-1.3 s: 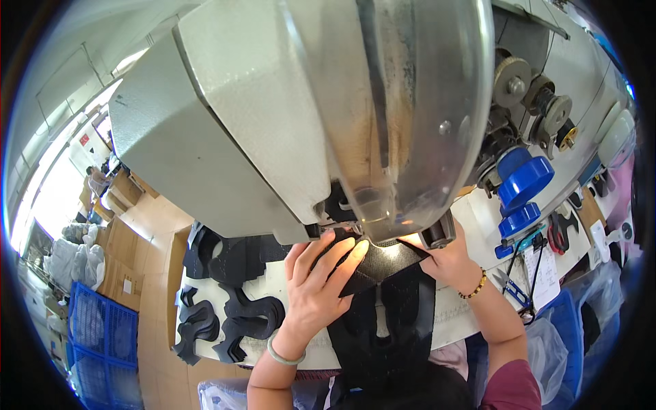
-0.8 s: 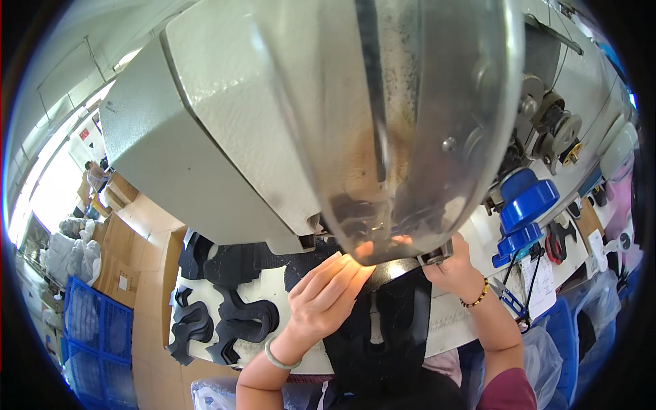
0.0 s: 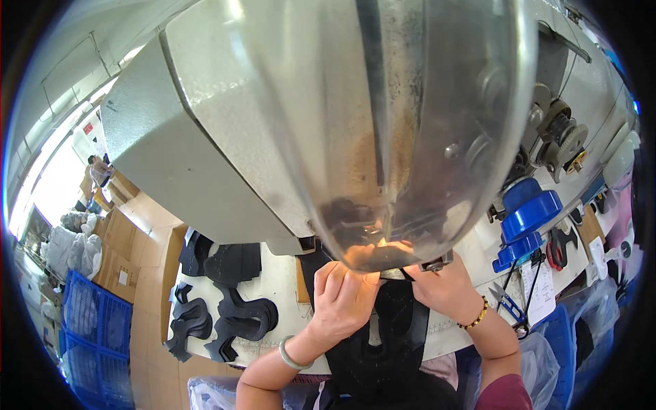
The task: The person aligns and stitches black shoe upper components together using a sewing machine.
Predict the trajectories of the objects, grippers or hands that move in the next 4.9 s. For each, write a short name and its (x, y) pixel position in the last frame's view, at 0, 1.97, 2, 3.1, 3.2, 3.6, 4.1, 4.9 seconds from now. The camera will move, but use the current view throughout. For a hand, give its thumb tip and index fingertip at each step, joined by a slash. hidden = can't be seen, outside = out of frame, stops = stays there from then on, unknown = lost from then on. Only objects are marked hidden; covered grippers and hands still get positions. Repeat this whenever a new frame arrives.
black mesh shoe upper: (390, 273) (375, 301) (376, 301) (360, 298) (386, 267) (357, 329) (360, 320) (383, 327)
black curved overlay piece: (246, 313) (246, 313) (246, 313) (246, 313) (246, 313) (246, 317) (184, 357) (407, 295)
left hand: (371, 275)/(374, 263) (346, 276)/(359, 268) (345, 277)/(359, 266) (352, 272)/(361, 252) (334, 278)/(315, 235) (235, 301)/(224, 305) (158, 325)/(169, 317) (366, 299)/(361, 270)
right hand: (410, 269)/(395, 255) (377, 284)/(383, 299) (377, 284)/(381, 297) (485, 181)/(492, 177) (509, 263)/(509, 244) (426, 344)/(422, 329) (380, 295)/(380, 280) (416, 272)/(412, 252)

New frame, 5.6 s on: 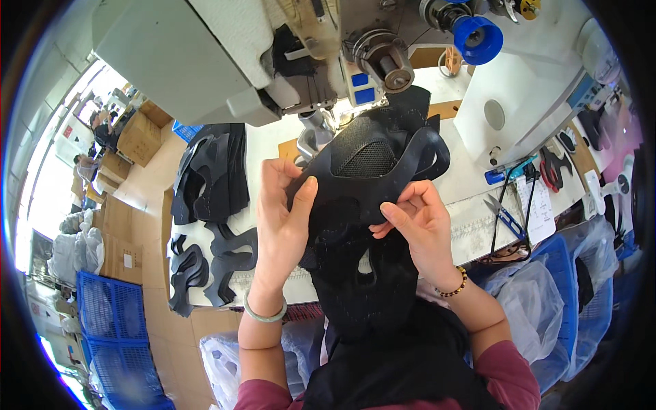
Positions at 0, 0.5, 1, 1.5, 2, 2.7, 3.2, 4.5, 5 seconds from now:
black mesh shoe upper: (359, 184) (355, 187) (362, 168) (358, 150) (361, 150) (365, 161) (366, 167) (404, 185) (410, 183)
black curved overlay piece: (377, 188) (373, 190) (365, 188) (363, 176) (368, 165) (370, 167) (365, 159) (363, 180) (371, 185)
left hand: (309, 183)/(296, 177) (305, 183)/(294, 177) (321, 187)/(292, 152) (328, 177)/(301, 138) (336, 167)/(309, 151) (335, 170)/(318, 159) (328, 162)/(313, 155) (392, 221)/(395, 212) (413, 224)/(407, 221)
right hand: (389, 209)/(398, 198) (382, 214)/(395, 200) (388, 201)/(386, 188) (392, 193)/(387, 176) (392, 168)/(389, 161) (395, 170)/(393, 144) (399, 158)/(398, 133) (424, 190)/(417, 170) (420, 184)/(411, 163)

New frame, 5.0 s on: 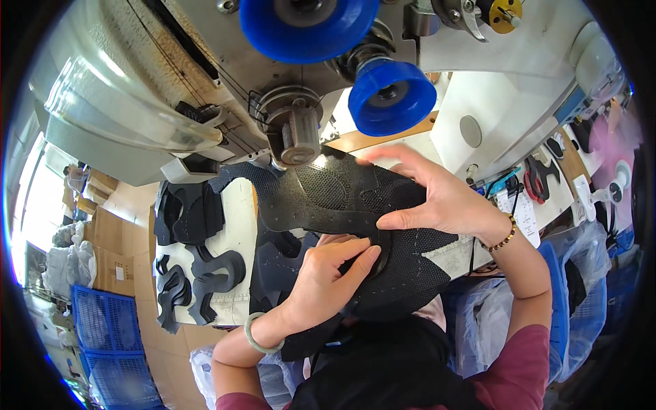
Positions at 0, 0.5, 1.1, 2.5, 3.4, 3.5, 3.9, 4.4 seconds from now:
black mesh shoe upper: (364, 220) (342, 211) (337, 214) (337, 224) (317, 211) (314, 210) (303, 205) (315, 211)
black curved overlay piece: (328, 218) (325, 215) (325, 221) (312, 225) (293, 219) (294, 218) (282, 214) (289, 223)
left hand: (373, 256)/(369, 251) (304, 239)/(289, 261) (276, 218)/(281, 233) (300, 221)/(281, 203) (286, 219)/(283, 189) (283, 216)/(280, 191) (275, 209)/(278, 189) (282, 203)/(281, 183)
right hand: (375, 220)/(368, 195) (375, 225)/(372, 215) (375, 232)/(362, 207) (331, 225)/(329, 205) (295, 202)/(295, 210) (294, 200)/(296, 214) (300, 196)/(301, 199) (309, 212)/(317, 235)

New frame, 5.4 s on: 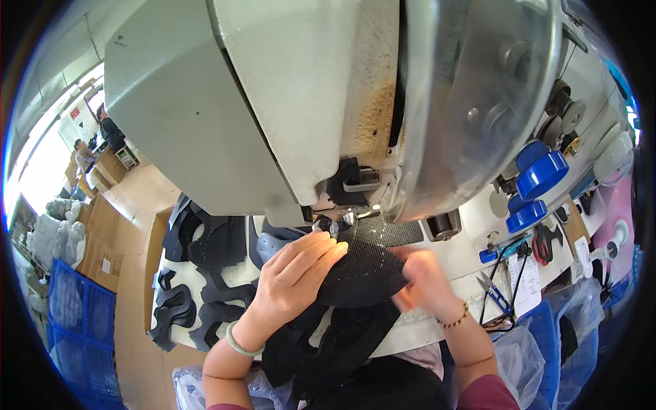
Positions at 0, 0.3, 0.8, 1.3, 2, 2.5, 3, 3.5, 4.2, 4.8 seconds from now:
black mesh shoe upper: (361, 269) (368, 265) (372, 264) (354, 264) (346, 278) (353, 275) (372, 277) (380, 281) (382, 265) (387, 267)
black curved overlay piece: (282, 246) (276, 249) (275, 265) (312, 277) (335, 288) (348, 280) (368, 271) (369, 285) (384, 278) (387, 278)
left hand: (324, 261)/(338, 245) (326, 264)/(342, 252) (331, 269)/(346, 239) (306, 254)/(332, 240) (319, 261)/(339, 243) (335, 260)/(346, 240) (345, 266)/(349, 239) (333, 282)/(352, 252) (346, 281)/(359, 277) (341, 280)/(359, 277)
right hand: (385, 270)/(378, 266) (341, 287)/(337, 277) (354, 275)/(350, 272) (340, 275)/(344, 302) (367, 264)/(363, 295) (365, 273)/(349, 303) (374, 254)/(361, 259) (387, 232)/(385, 223) (421, 248)/(440, 263) (414, 253)/(432, 258)

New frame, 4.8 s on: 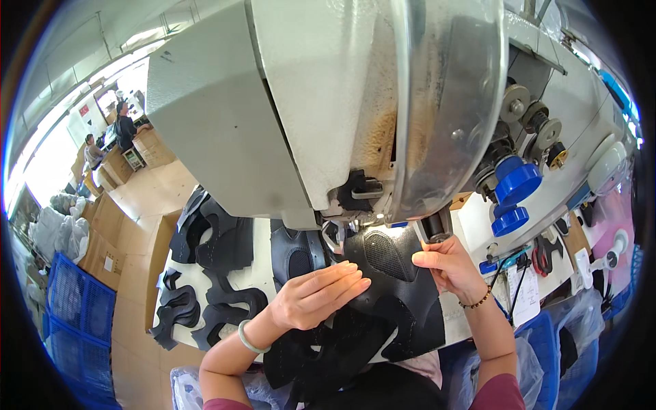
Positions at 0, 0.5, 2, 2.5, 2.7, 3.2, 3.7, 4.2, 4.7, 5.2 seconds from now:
black mesh shoe upper: (387, 272) (392, 257) (383, 254) (391, 249) (386, 251) (386, 247) (385, 244) (432, 251) (430, 254) (423, 257)
black curved overlay piece: (387, 282) (395, 263) (382, 252) hidden hidden hidden hidden hidden hidden hidden
left hand: (344, 284)/(361, 281) (343, 264)/(360, 259) (343, 286)/(350, 266) (360, 267)/(365, 261) (361, 261)/(361, 260) (354, 258)/(358, 252) (357, 258)/(360, 250) (354, 250)/(355, 243) (341, 240)/(338, 233) (342, 239)/(342, 232)
right hand: (413, 259)/(430, 265) (413, 239)/(413, 230) (391, 248)/(386, 268) (393, 251)/(391, 244) (419, 226)/(409, 213) (420, 228)/(409, 214) (415, 230)/(400, 229) (416, 265)/(397, 254) (400, 264)/(385, 252) (404, 266)/(383, 257)

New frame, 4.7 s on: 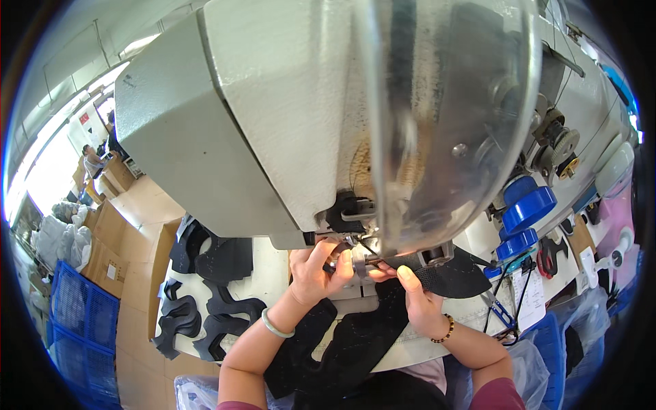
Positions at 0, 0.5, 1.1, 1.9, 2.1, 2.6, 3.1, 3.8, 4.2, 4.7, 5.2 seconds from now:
black mesh shoe upper: (430, 272) (423, 276) (404, 264) (212, 240) (212, 254) stops
black curved overlay piece: hidden hidden hidden (208, 235) (199, 245) stops
black mesh shoe upper: (323, 364) (323, 364) (323, 364) (323, 364) (320, 365) (353, 330) (388, 311) stops
left hand: (340, 251)/(337, 244) (341, 250)/(340, 243) (288, 157)/(297, 152) (220, 238)/(208, 231) (288, 327)/(274, 318) (272, 317)/(274, 302) (338, 291)/(372, 274) (351, 279)/(366, 267) (338, 277)/(367, 263) (360, 319)/(379, 310) (354, 297)/(372, 288)
right hand: (401, 274)/(386, 262) (406, 278)/(383, 268) (416, 255)/(402, 269) (341, 317)/(342, 303) (330, 323)/(333, 326) (338, 282)/(350, 296) (405, 235)/(397, 248) (406, 240)/(399, 237) (421, 254)/(412, 239) (393, 272)/(394, 257) (410, 253)/(394, 242)

